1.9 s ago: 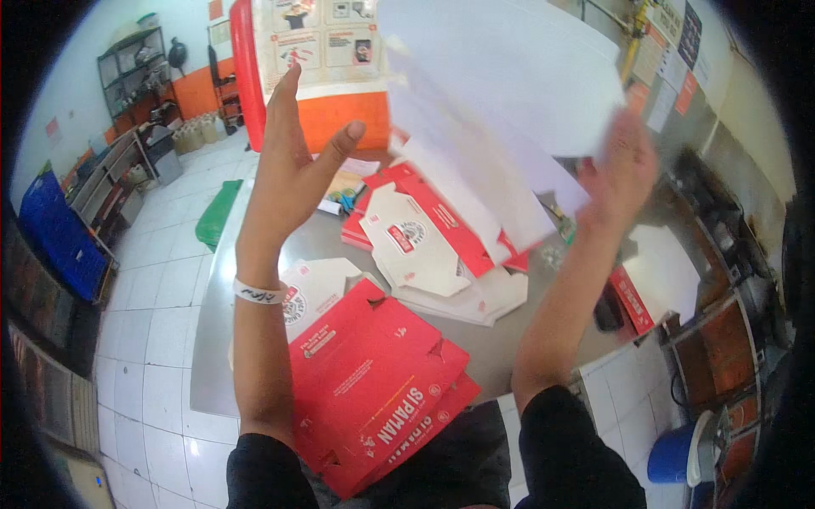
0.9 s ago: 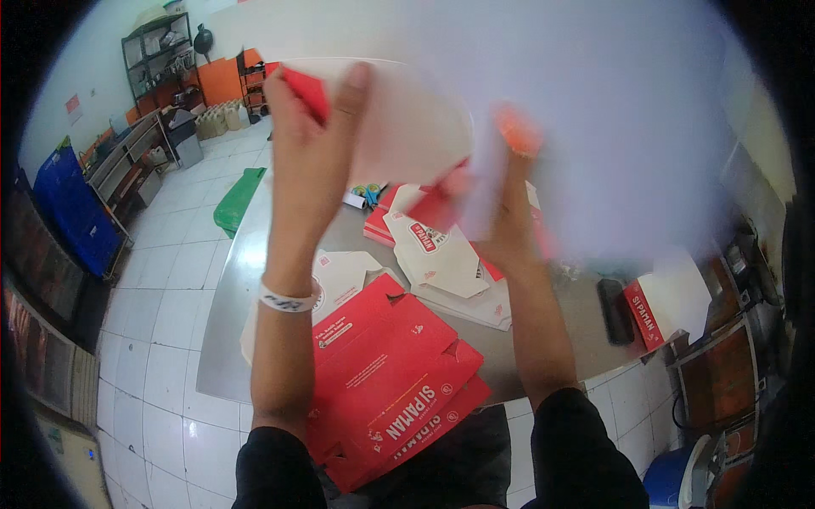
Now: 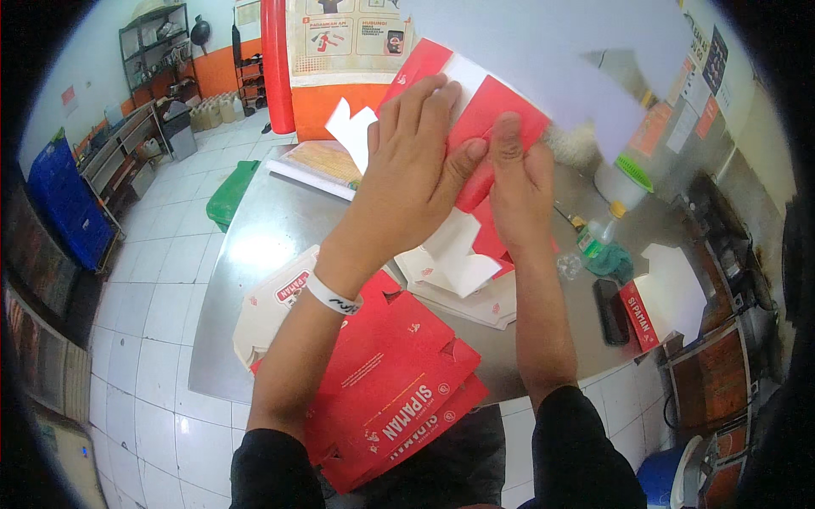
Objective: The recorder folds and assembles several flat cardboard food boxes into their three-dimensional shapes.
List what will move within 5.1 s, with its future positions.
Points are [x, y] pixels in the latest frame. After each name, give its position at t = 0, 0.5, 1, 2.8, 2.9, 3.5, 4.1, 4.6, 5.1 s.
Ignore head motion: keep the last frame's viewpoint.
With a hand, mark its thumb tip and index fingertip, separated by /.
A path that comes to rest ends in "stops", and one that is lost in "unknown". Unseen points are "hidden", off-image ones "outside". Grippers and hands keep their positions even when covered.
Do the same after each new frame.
red and white cardboard food box: [471, 121] [432, 107] [327, 94] [401, 113] [390, 116] [388, 156] [422, 135] [413, 115] [374, 113]
left hand: [482, 150]/[455, 90] [448, 98]/[434, 110] [302, 66]/[315, 73] [393, 116]/[403, 100] [357, 88]/[376, 79] [420, 150]/[417, 132] [443, 114]/[458, 132] [410, 90]/[415, 109] [450, 130]/[441, 145]
right hand: [502, 114]/[478, 136] [438, 163]/[420, 162] [396, 179]/[377, 129] [414, 160]/[421, 107] [408, 160]/[418, 98] [485, 112]/[464, 99] [444, 137]/[443, 94] [453, 144]/[456, 112] [432, 154]/[448, 110]

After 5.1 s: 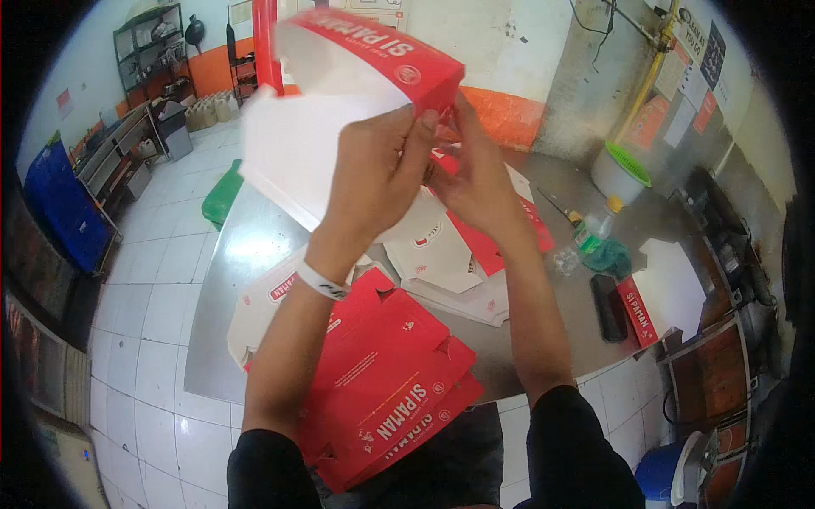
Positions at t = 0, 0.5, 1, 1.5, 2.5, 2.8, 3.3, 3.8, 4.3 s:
red and white cardboard food box: [357, 108] [410, 82] [398, 85] [382, 66] [377, 168] [478, 275] [438, 291] [441, 299] [447, 292]
red and white cardboard food box: [658, 295] [658, 295] [658, 295] [658, 295] [451, 325] [519, 360] [402, 377] [407, 358] [419, 355]
left hand: [435, 122]/[427, 139] [329, 119]/[342, 121] [365, 134]/[324, 25] [335, 109]/[272, 17] [406, 202]/[210, 102] [471, 375]/[457, 306] [400, 397]/[410, 374] [412, 391]/[412, 373] [417, 395]/[412, 371]
right hand: [418, 149]/[434, 103] [495, 129]/[537, 65] [476, 147]/[481, 144] [573, 212]/[579, 185] [490, 372]/[496, 335] [437, 395]/[455, 367] [422, 394]/[441, 380] [432, 370]/[447, 360] [517, 261]/[515, 262]

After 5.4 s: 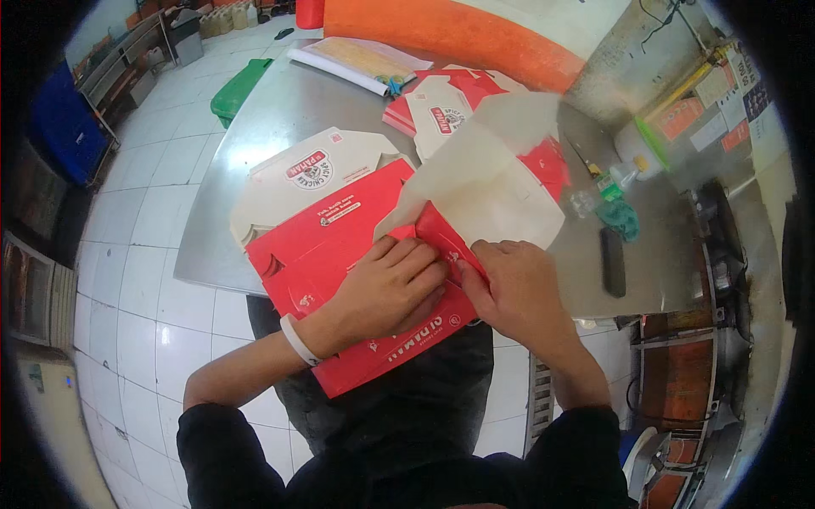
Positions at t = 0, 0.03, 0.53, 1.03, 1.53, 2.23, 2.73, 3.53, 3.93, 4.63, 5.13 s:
red and white cardboard food box: [478, 197] [480, 197] [480, 186] [478, 185] [476, 185] [622, 252] [654, 264] stops
red and white cardboard food box: [443, 244] [445, 244] [436, 233] [444, 263] [450, 258] [583, 282] [592, 280] stops
clear plastic bottle with green label: [607, 190] [607, 190] [607, 190] [607, 190] [607, 190] hidden hidden [434, 279] [374, 448] [416, 488] [441, 278]
yellow bottle cap: [641, 164] [641, 164] [641, 164] [641, 164] [641, 164] hidden hidden hidden [452, 425] [601, 318] hidden
left hand: [434, 295]/[439, 274] [434, 295]/[439, 274] [433, 315]/[453, 291] [439, 286]/[453, 231] [431, 276]/[425, 216] [390, 363]/[386, 284] [376, 363]/[380, 289] [450, 310]/[438, 214] [326, 454]/[429, 419] [314, 475]/[443, 486] [558, 388]/[677, 424]
right hand: [465, 265]/[481, 267] [466, 267]/[480, 268] [454, 241]/[474, 251] [538, 186]/[536, 171] [528, 190]/[520, 167] [623, 300]/[618, 300] [650, 177]/[652, 176] [471, 262]/[499, 242] [456, 484]/[443, 498] [555, 320]/[578, 334] [419, 259]/[414, 252]

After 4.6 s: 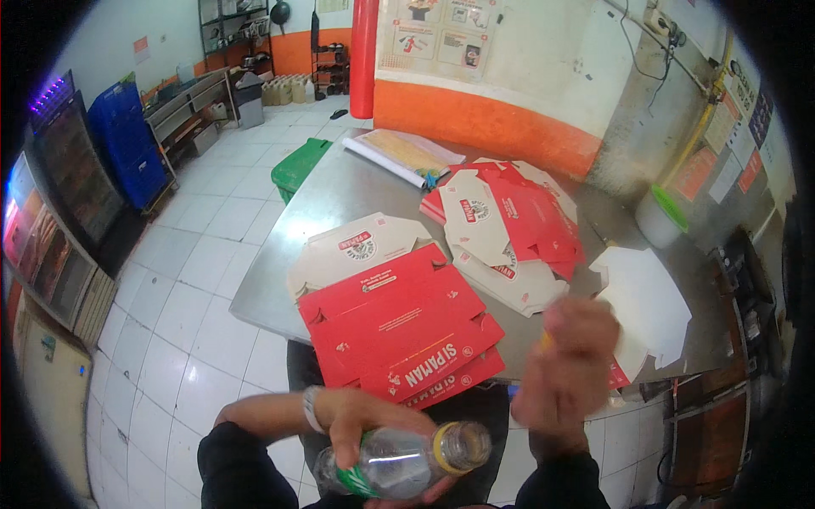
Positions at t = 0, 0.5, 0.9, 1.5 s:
clear plastic bottle with green label: [395, 462] [415, 299] [354, 174] [322, 144]
left hand: [318, 453]/[424, 490] [476, 351]/[485, 312] [396, 367]/[362, 360] [345, 349]/[305, 335]
right hand: [524, 354]/[539, 361] [441, 330]/[437, 323] [443, 328]/[436, 318] [442, 320]/[438, 301]

